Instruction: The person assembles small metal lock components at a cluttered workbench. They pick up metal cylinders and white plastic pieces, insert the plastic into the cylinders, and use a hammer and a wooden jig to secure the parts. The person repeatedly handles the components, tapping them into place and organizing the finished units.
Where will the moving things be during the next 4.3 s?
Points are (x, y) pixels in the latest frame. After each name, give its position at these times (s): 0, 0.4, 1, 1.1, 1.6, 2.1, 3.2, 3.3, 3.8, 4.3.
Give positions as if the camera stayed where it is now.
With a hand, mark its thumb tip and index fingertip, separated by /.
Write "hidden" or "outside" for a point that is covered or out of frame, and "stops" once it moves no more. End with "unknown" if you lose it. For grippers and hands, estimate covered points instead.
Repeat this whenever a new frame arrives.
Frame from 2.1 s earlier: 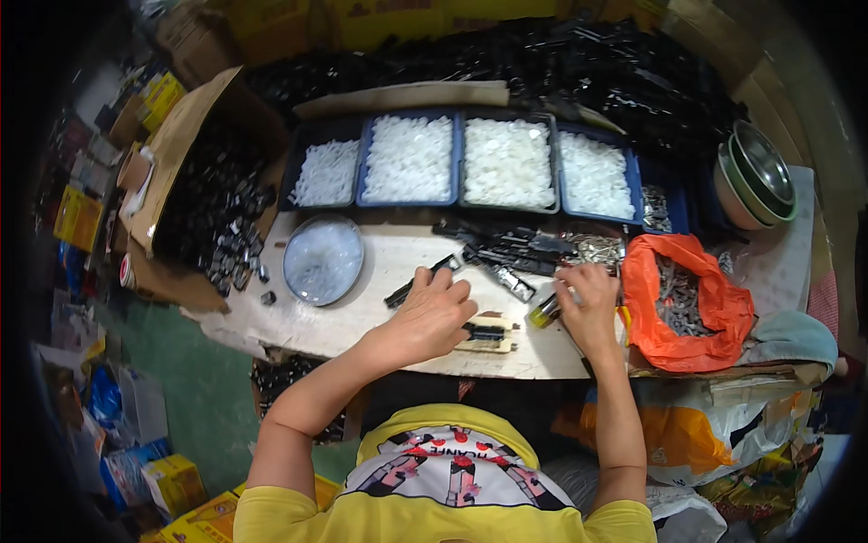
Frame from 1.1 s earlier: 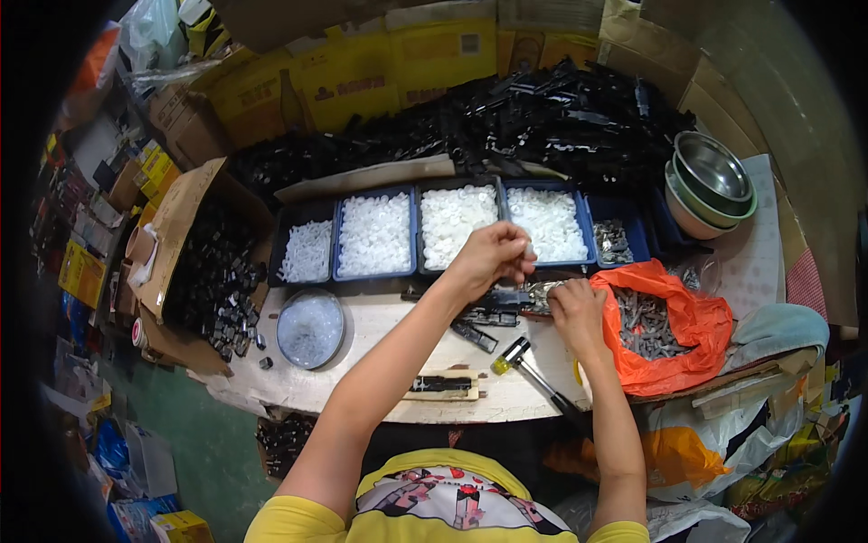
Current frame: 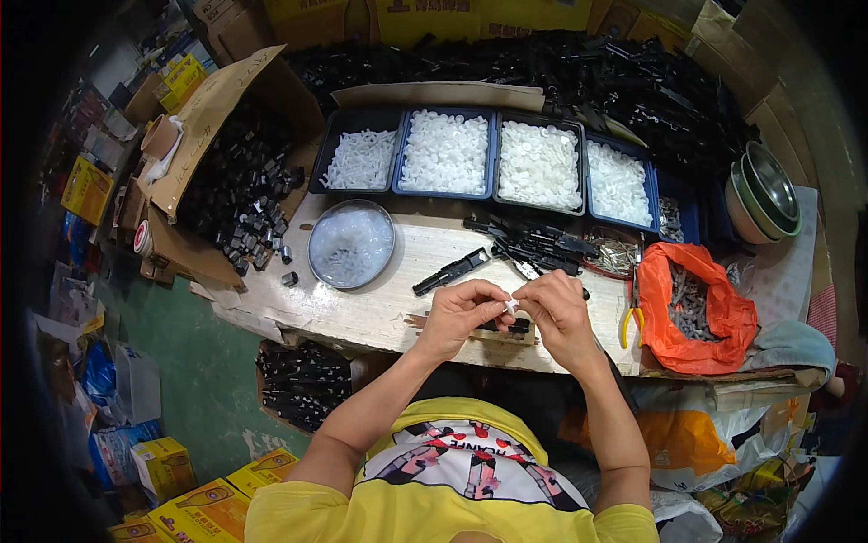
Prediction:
black plastic housing half: (507, 326) (507, 326) (479, 322) (480, 322) (497, 322) (481, 322) stops
thin white plastic rod: hidden hidden hidden hidden hidden hidden (360, 151) (357, 155) (330, 260) (344, 252)
slim gray insert: hidden hidden hidden hidden hidden hidden hidden hidden (686, 296) (663, 291)
left hand: (499, 306)/(505, 299) (480, 316)/(483, 306) (476, 331)/(477, 321) (476, 330)/(478, 321) (485, 329)/(486, 315) (394, 198)/(388, 189) (361, 141)/(359, 140) (354, 146)/(351, 142) (324, 264)/(323, 259) (333, 258)/(333, 254)
right hand: (524, 305)/(523, 300) (509, 322)/(510, 318) (492, 326)/(492, 323) (492, 326)/(492, 321) (650, 284)/(654, 281) (676, 318)/(682, 309) (691, 307)/(692, 304) (690, 307)/(691, 303) (688, 300)/(693, 291) (667, 301)/(669, 292)

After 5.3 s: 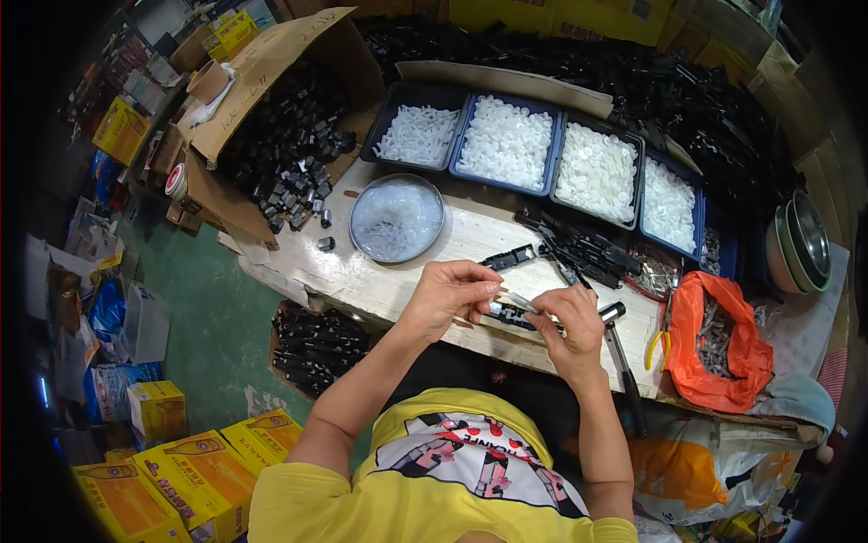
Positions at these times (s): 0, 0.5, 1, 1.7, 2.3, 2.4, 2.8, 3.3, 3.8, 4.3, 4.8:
yellow-faced mallet: (620, 353) (620, 353) (620, 353) (620, 353) (620, 353) (620, 353) (620, 353) (620, 353) (620, 353) (617, 343) (578, 355)
black plastic housing half: (514, 316) (514, 316) (534, 323) (531, 321) (532, 323) (531, 323) (534, 323) (541, 327) (535, 327) stops
black plastic housing cover: (505, 259) (505, 259) (505, 259) (505, 259) (505, 259) (505, 259) (529, 255) (538, 313) (533, 322) stops
thin white plastic rod: (506, 293) (519, 308) hidden hidden hidden hidden hidden hidden hidden hidden hidden
slim gray insert: (530, 307) (534, 318) (555, 327) (546, 326) (542, 323) (544, 325) (544, 325) hidden hidden hidden hidden
left hand: (494, 284)/(498, 281) (515, 300)/(517, 301) (519, 323)/(525, 303) (516, 327)/(522, 321) (514, 326)/(519, 324) (515, 326)/(520, 324) (516, 325)/(519, 319) (511, 328)/(524, 307) (499, 326)/(518, 314) (479, 321)/(519, 318) (487, 329)/(523, 323)
right hand: (533, 317)/(539, 306) (546, 329)/(548, 316) (565, 337)/(572, 325) (559, 336)/(558, 323) (559, 323)/(546, 314) (538, 294)/(526, 282) (531, 268)/(533, 239) (570, 316)/(580, 295) (607, 326)/(613, 321) (615, 352)/(619, 341) (573, 360)/(578, 348)

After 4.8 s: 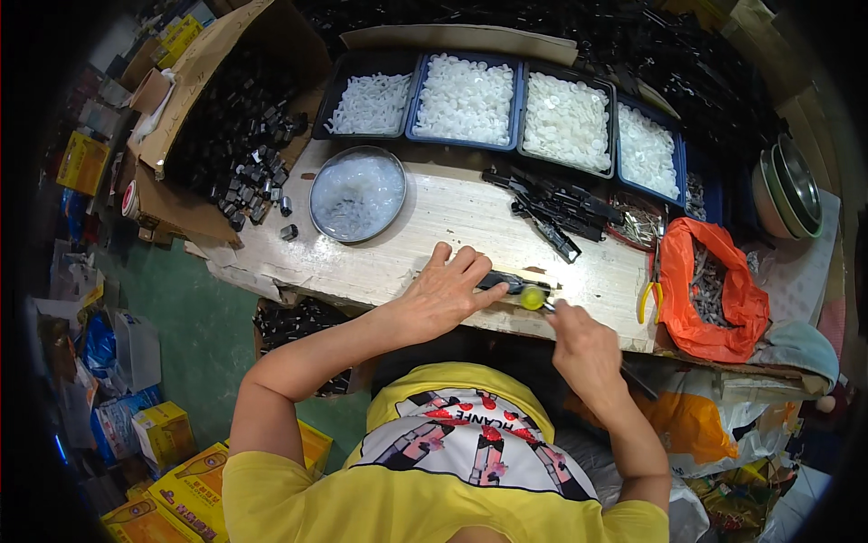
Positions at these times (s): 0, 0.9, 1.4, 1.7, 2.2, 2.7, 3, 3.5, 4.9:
yellow-faced mallet: (564, 318) (546, 294) (518, 288) (518, 280) (626, 315) (613, 289) stops
yellow-handled pliers: (652, 289) (652, 289) (652, 289) (652, 289) (652, 289) (651, 276) (654, 285) (540, 310) (544, 318)
black plastic housing half: (513, 288) (492, 282) (475, 278) (474, 278) (521, 292) (469, 263) (465, 285) (474, 295) (290, 315)
black plastic housing cover: (511, 282) (492, 278) (475, 274) (473, 274) (521, 288) (472, 260) (466, 282) (476, 292) (289, 314)
left hand: (464, 299)/(502, 288) (461, 286)/(490, 253) (449, 296)/(442, 245) (447, 298)/(442, 247) (509, 298)/(528, 271) (474, 231)/(480, 210) (486, 257)/(494, 245) (505, 293)/(504, 276) (310, 323)/(309, 312)
right hand: (560, 322)/(564, 308) (538, 289)/(541, 282) (503, 270)/(517, 273) (496, 269)/(511, 271) (613, 301)/(618, 300) (641, 293)/(651, 291) (640, 295)/(648, 295) (534, 322)/(542, 316) (561, 325)/(574, 319)

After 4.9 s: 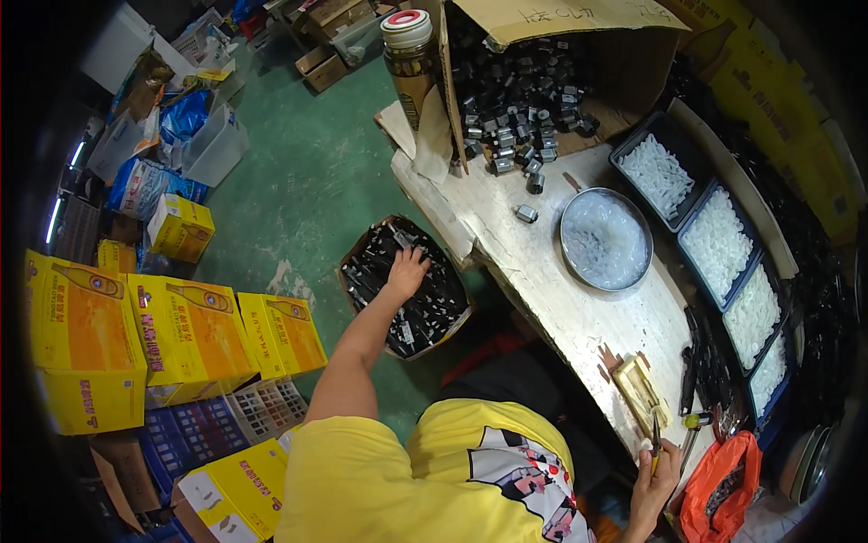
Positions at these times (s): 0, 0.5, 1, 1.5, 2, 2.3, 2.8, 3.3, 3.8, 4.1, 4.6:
yellow-handled pliers: (656, 445) (680, 454) (704, 460) (706, 460) stops
small gray metallic cap: (526, 213) (526, 213) (526, 213) (519, 212) (568, 288) (596, 337) (603, 350) (611, 370) (603, 363) (617, 374) (614, 373)
bunch of black plastic housings: (703, 364) (703, 364) (703, 364) (703, 364) (697, 353) (694, 350) (696, 359) (684, 354) (693, 356) (694, 356) (706, 354)
left hand: (422, 272)/(428, 262) (431, 273)/(433, 256) (415, 257)/(413, 245) (510, 219)/(520, 201) (545, 267)/(543, 251) (591, 323)/(592, 318) (594, 339)/(596, 333) (605, 357)/(606, 353) (597, 350)/(597, 348) (611, 360)/(610, 358) (609, 359)/(609, 356)
right hand: (647, 453)/(654, 454) (673, 458)/(678, 458) (694, 461)/(695, 468) (695, 460)/(700, 462) (702, 376)/(710, 371) (684, 372)/(689, 362) (721, 375)/(726, 372) (680, 335)/(689, 330) (720, 373)/(728, 363) (688, 384)/(703, 373) (669, 368)/(689, 347)

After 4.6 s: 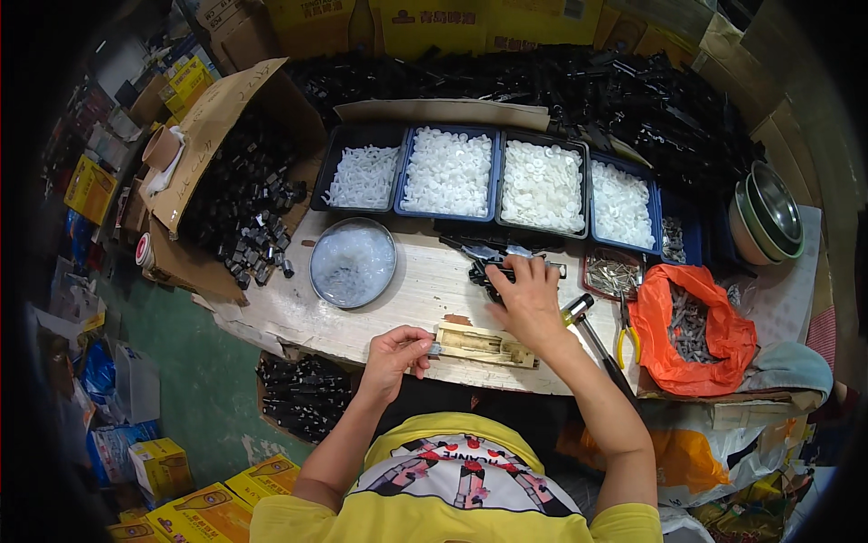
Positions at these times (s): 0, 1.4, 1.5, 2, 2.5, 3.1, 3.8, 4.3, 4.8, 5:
small gray metallic cap: (434, 349) (460, 323) (460, 321) (460, 301) (445, 305) (427, 309) (458, 335) stops
black plastic housing half: hidden hidden hidden (522, 288) (516, 315) (507, 348) (483, 343) stops
bunch of black plastic housings: (502, 265) (485, 283) (485, 282) (506, 268) stops
left hand: (427, 342)/(429, 338) (459, 319)/(460, 314) (459, 316)/(460, 311) (458, 298)/(459, 293) (503, 308)/(502, 301) (418, 306)/(419, 299) (454, 333)/(453, 325) (448, 226)/(439, 221) (440, 188)/(437, 185) (437, 184)/(436, 181)
right hand: (503, 297)/(498, 268) (523, 268)/(523, 252) (524, 273)/(522, 257) (558, 254)/(562, 243) (535, 331)/(536, 309) (450, 338)/(443, 328) (502, 325)/(493, 317) (606, 277)/(606, 270) (618, 275)/(616, 272) (619, 275)/(617, 270)

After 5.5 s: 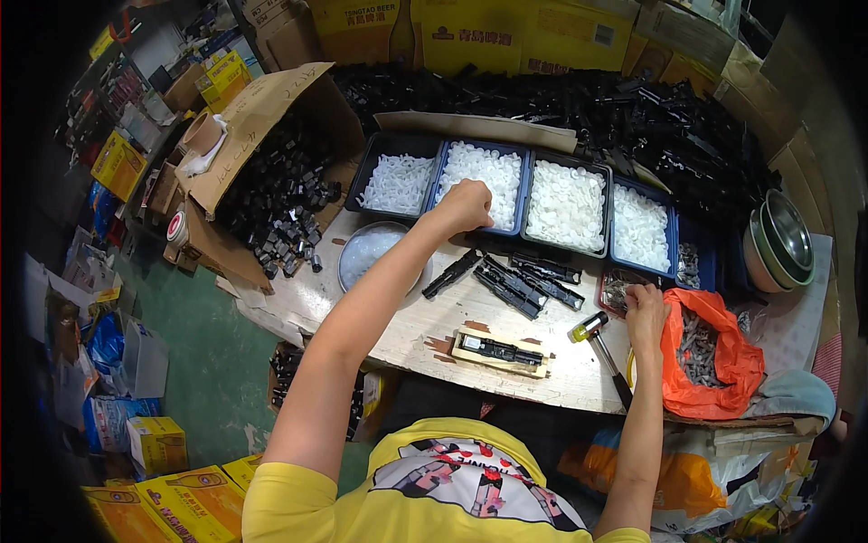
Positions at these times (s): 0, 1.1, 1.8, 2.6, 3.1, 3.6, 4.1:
black plastic housing half: (505, 352) (505, 352) (505, 352) (487, 347) (512, 353) (504, 352) (504, 352)
small white plastic gear: hidden (504, 333) (495, 332) (486, 342) hidden hidden hidden
left hand: (487, 222)/(482, 216) (503, 341)/(506, 316) (490, 339)/(494, 324) (478, 345)/(488, 329) (485, 348)/(483, 334) (555, 232)/(549, 226) (554, 234)/(555, 232)
right hand: (630, 299)/(629, 293) (515, 328)/(516, 326) (502, 335)/(504, 329) (499, 346)/(497, 344) (553, 322)/(556, 318) (616, 293)/(620, 286) (619, 288)/(620, 287)

